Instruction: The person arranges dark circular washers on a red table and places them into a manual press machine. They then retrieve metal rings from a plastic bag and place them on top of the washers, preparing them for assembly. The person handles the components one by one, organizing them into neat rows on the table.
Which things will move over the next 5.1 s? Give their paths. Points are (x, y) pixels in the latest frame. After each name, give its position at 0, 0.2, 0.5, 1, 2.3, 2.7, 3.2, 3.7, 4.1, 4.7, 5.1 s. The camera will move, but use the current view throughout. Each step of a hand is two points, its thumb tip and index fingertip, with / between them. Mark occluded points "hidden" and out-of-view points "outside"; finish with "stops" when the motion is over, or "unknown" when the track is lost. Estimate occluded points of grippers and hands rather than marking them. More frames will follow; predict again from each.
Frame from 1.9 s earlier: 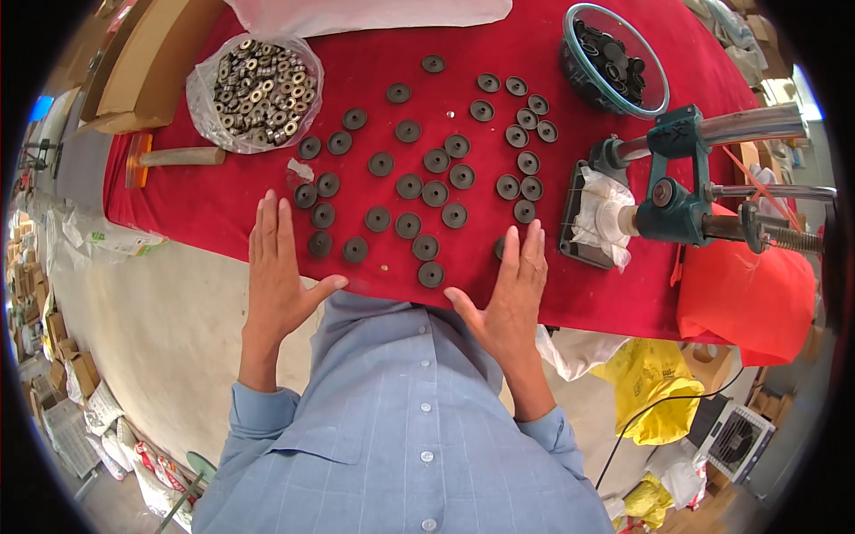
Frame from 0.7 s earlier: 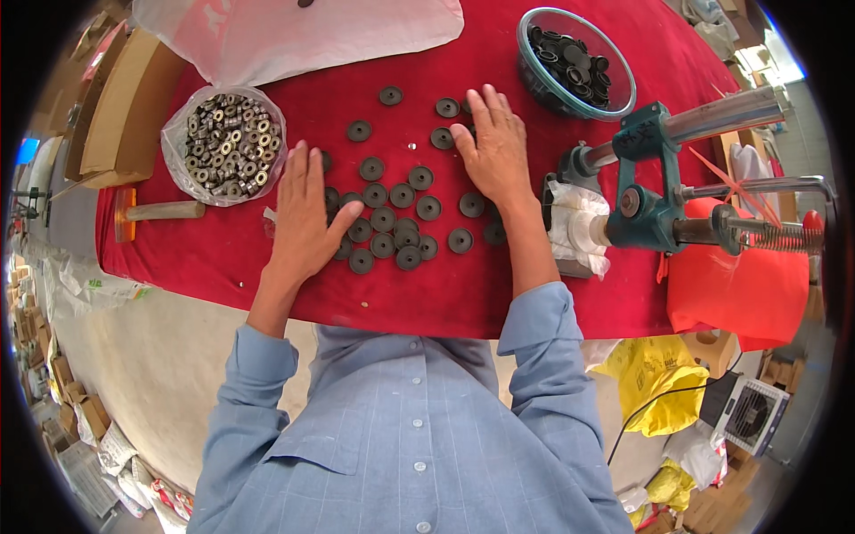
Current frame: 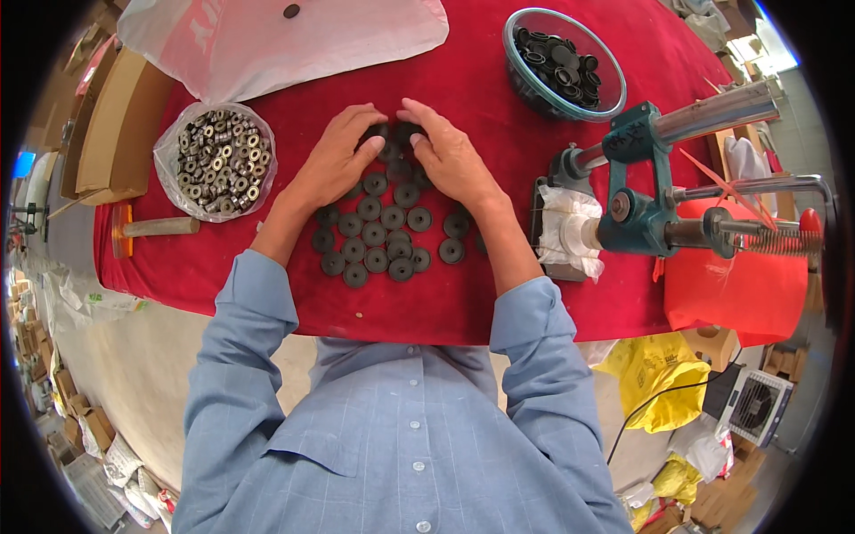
dark round washer: hidden hidden hidden hidden hidden hidden hidden hidden hidden (473, 217) (467, 240)
dark round washer: hidden hidden hidden hidden hidden (402, 282) (390, 292) (402, 300) (379, 283) stops
left hand: (379, 144)/(381, 111) (356, 145)/(354, 111) (374, 192)/(363, 143) (341, 181)/(340, 150) (344, 195)/(321, 136) (380, 289)/(333, 193) (379, 294)/(372, 239) (405, 317)/(406, 300) (384, 297)/(382, 283) (385, 299)/(382, 283) (384, 293)/(382, 275)
right hand: (417, 135)/(412, 101) (481, 143)/(490, 110) (470, 209)/(490, 175) (483, 243)/(494, 208) (448, 218)/(484, 167) (407, 292)/(458, 216) (430, 294)/(451, 242) (423, 267)/(424, 247) (461, 227)/(468, 203) (476, 227)/(482, 219) (485, 255)/(484, 241)

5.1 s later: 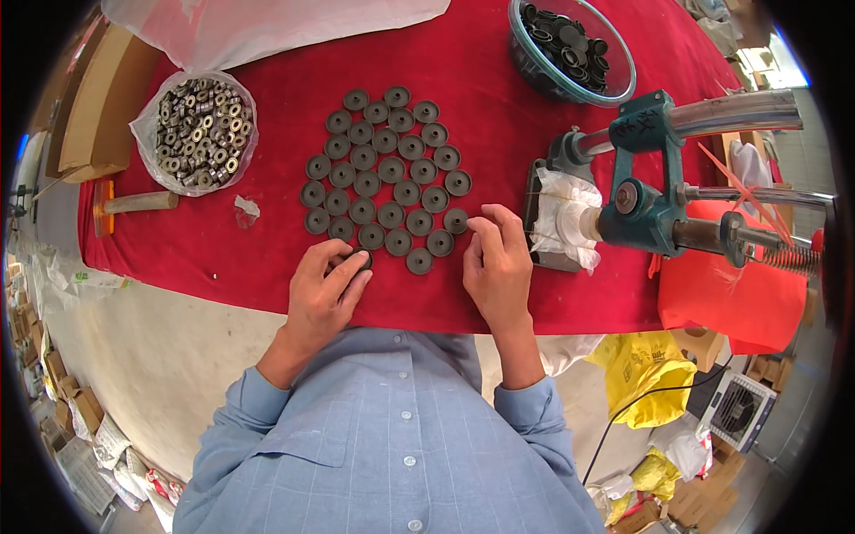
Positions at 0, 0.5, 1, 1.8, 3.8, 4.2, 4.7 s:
dark round washer: (456, 220) (451, 218) (452, 234) (430, 268) (405, 312) (426, 314) (466, 317)
left hand: (365, 274)/(363, 255) (367, 270)/(368, 253) (381, 275)/(381, 252) (414, 272)/(418, 273) (393, 279)/(378, 315) (412, 287)/(389, 313) (465, 318)/(432, 328)
right hand: (474, 237)/(474, 222) (457, 232)/(463, 213) (454, 236)/(454, 225) (441, 270)/(433, 265) (430, 313)/(419, 314) (445, 333)/(440, 309) (462, 325)/(461, 301)

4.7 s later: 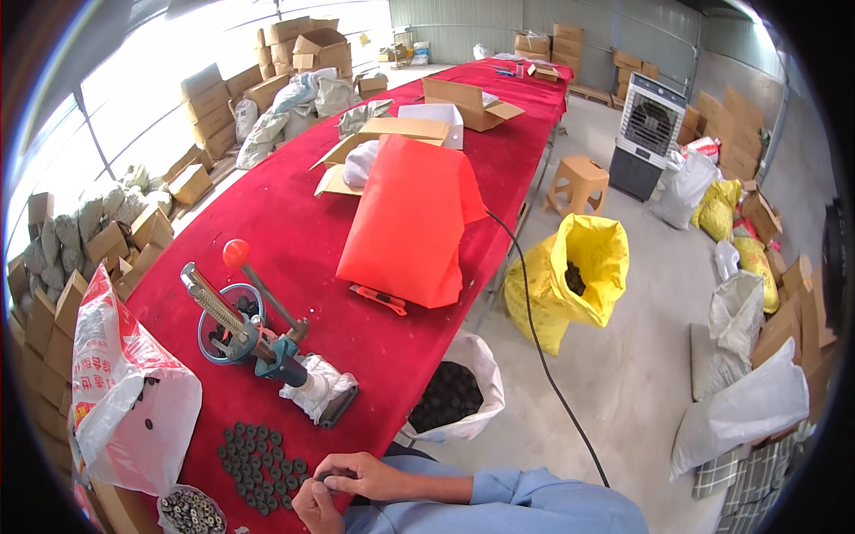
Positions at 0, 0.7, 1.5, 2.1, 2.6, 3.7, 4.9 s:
dark round washer: (330, 478) (319, 441) (348, 437) (372, 386) (375, 388) (377, 413) hidden
left hand: (317, 480)/(327, 497) (316, 446)/(321, 454) (338, 441)/(350, 442) (374, 459)/(370, 466) (377, 456)/(372, 463) (316, 476)/(302, 470) (322, 505)/(306, 506)
right hand: (326, 483)/(316, 476) (320, 449)/(308, 435) (349, 447)/(331, 426) (376, 392)/(367, 371) (382, 386)/(372, 374) (369, 405)/(364, 408) (330, 484)/(305, 451)

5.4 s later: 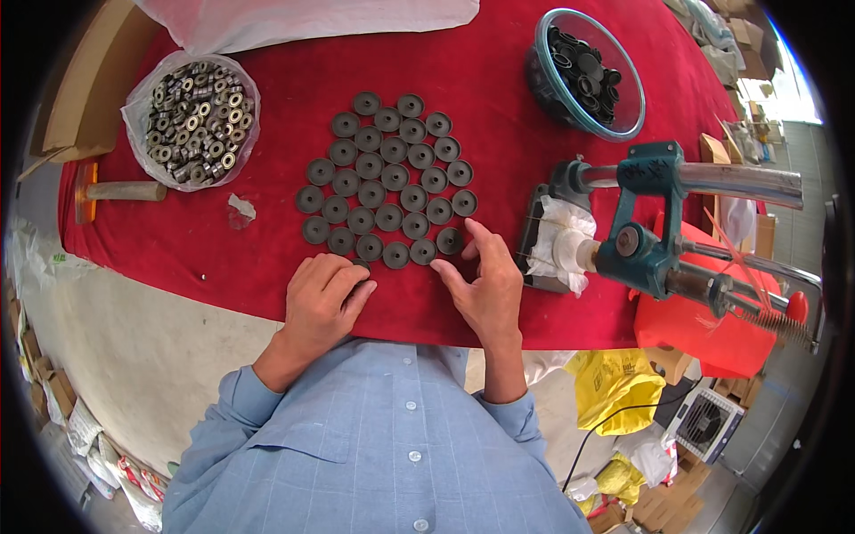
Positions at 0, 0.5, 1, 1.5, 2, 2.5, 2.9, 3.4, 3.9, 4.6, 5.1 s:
green plastic stool: hidden hidden hidden hidden hidden hidden hidden (411, 391) (411, 391) (410, 380) (528, 435)
left hand: (369, 286)/(363, 277) (370, 278)/(362, 263) (346, 253)/(346, 221) (309, 265)/(289, 234) (305, 260)/(290, 246) (313, 261)/(297, 253) (286, 255)/(266, 212) (261, 241)/(247, 199) (262, 228)/(248, 186) (330, 362)/(327, 347) (574, 411)/(568, 401)
right hand: (436, 264)/(469, 221) (451, 258)/(472, 226) (459, 253)/(473, 228) (458, 253)/(474, 228) (455, 254)/(466, 232) (462, 250)/(461, 231) (479, 275)/(485, 250) (448, 265)/(466, 243) (452, 255)/(469, 240) (443, 486)/(440, 483) (575, 437)/(573, 433)

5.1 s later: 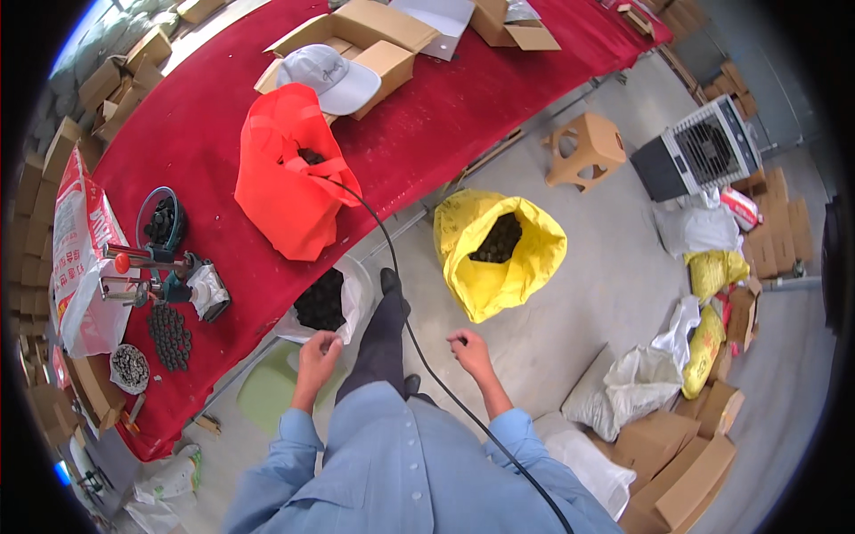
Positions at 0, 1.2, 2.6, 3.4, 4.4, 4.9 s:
left hand: (341, 343)/(337, 339) (384, 206)/(377, 217) (379, 207)/(379, 217) (364, 212)/(363, 226) (363, 213)/(366, 225) (381, 198)/(383, 211)
right hand: (453, 341)/(450, 339) (434, 93)/(431, 91) (445, 79)/(449, 75) (476, 67)/(472, 68) (517, 37)/(517, 35) (447, 46)/(452, 57)

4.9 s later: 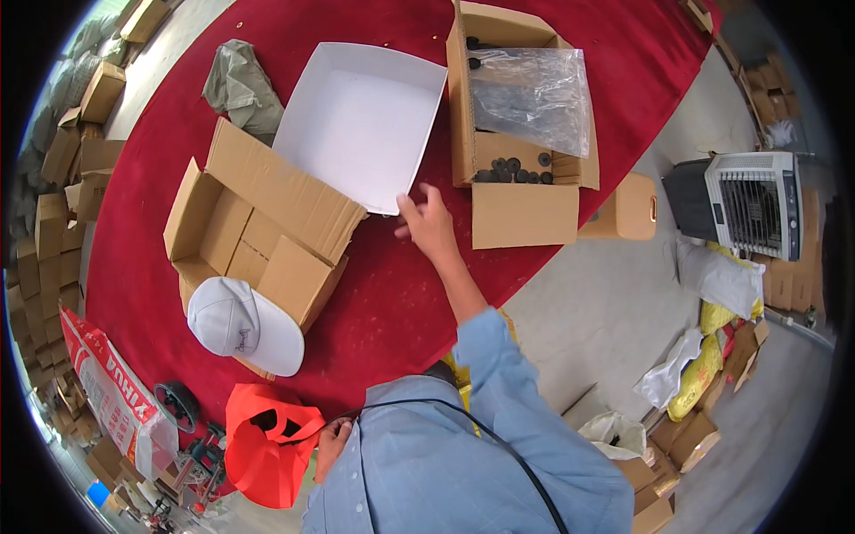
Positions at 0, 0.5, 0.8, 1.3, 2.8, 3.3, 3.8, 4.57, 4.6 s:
shallow white box: (361, 127) (348, 68) stops
right hand: (401, 199)/(416, 195) (402, 166)/(408, 160) (375, 216)/(377, 208) (436, 198)/(440, 192) (543, 145)/(549, 135) (371, 218)/(378, 190) (315, 285)/(303, 271) (405, 405)/(399, 397) (398, 416)/(392, 406)

